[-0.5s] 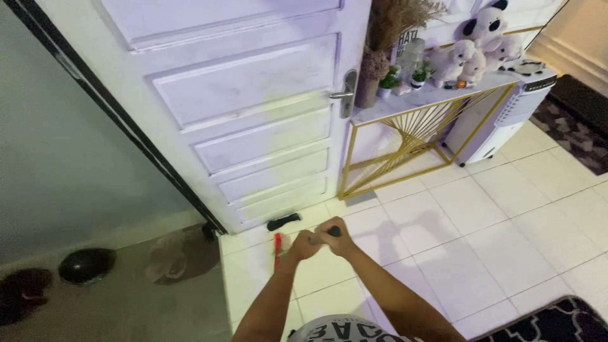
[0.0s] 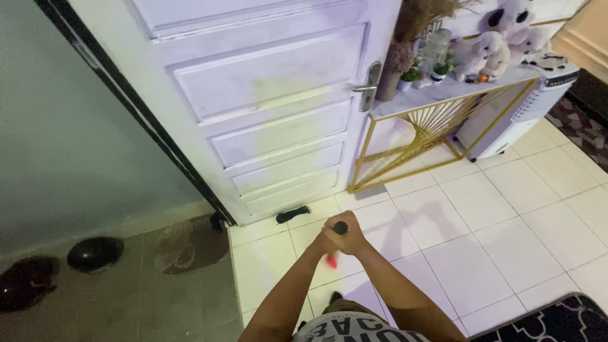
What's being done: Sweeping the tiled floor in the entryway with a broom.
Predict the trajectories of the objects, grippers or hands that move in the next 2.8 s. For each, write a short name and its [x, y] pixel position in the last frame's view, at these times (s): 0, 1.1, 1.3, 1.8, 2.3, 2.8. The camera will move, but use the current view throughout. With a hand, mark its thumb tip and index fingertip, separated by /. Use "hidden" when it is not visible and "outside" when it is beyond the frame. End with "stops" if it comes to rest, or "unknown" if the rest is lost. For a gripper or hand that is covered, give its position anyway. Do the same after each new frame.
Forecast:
broom with red head and grey handle: [333, 249] [264, 210] [246, 210] [243, 223] [212, 227] [223, 230]
left hand: [348, 243]/[345, 231] [296, 201]/[291, 206] [286, 203]/[281, 208] [275, 219]/[271, 220] [248, 237]/[248, 235] [262, 234]/[257, 235]
right hand: [325, 228]/[331, 230] [299, 176]/[300, 179] [298, 179]/[301, 183] [256, 201]/[257, 204] [210, 232]/[216, 234] [231, 221]/[237, 222]

